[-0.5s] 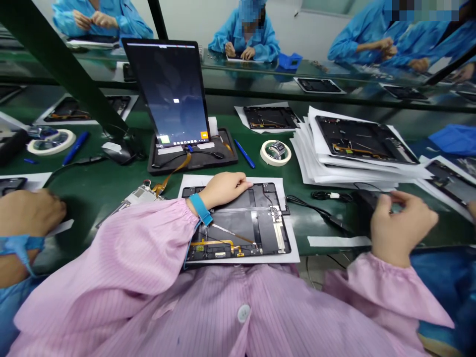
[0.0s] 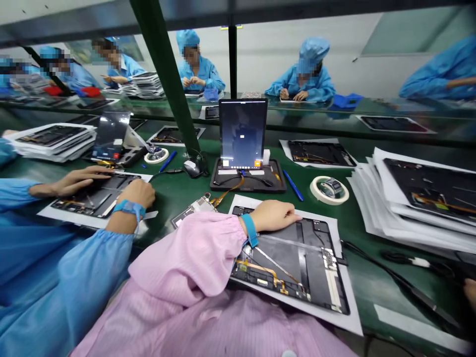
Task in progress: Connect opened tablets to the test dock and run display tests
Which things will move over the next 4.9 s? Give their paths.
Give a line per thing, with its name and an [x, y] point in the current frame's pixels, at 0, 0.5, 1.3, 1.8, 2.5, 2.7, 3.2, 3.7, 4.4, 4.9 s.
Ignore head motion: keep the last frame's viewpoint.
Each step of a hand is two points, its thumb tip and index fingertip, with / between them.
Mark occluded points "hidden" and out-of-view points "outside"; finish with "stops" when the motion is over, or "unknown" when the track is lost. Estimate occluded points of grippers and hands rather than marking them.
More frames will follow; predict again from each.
blue pen: [292, 184] [292, 184] [292, 184] [354, 157] [373, 240] [377, 244] [372, 244] [371, 245] [297, 194] [289, 189]
black handheld barcode scanner: outside [473, 289] stops
left hand: [303, 219]/[289, 220] [303, 219]/[290, 221] [272, 171]/[268, 177] [226, 164]/[223, 165] [221, 168]/[221, 163] [224, 168]/[223, 163] [232, 158]/[228, 155] [258, 244]/[253, 231] [254, 233]/[252, 237] [254, 234]/[252, 236]

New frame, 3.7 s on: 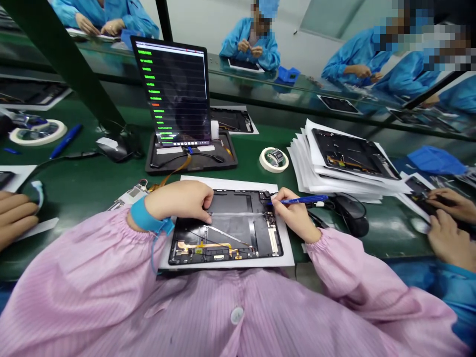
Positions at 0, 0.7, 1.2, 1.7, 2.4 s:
blue pen: [301, 200] [245, 163] [236, 159] stops
orange flex test cable: hidden hidden hidden [203, 186] [200, 176]
left hand: [210, 222]/[204, 210] [205, 211]/[204, 215] [204, 212]/[204, 215] [206, 193]/[210, 191] [204, 181]/[204, 177]
right hand: [273, 199]/[278, 204] [253, 153]/[242, 149] [253, 126]/[259, 114] [227, 188]/[227, 177] [233, 182]/[236, 182]

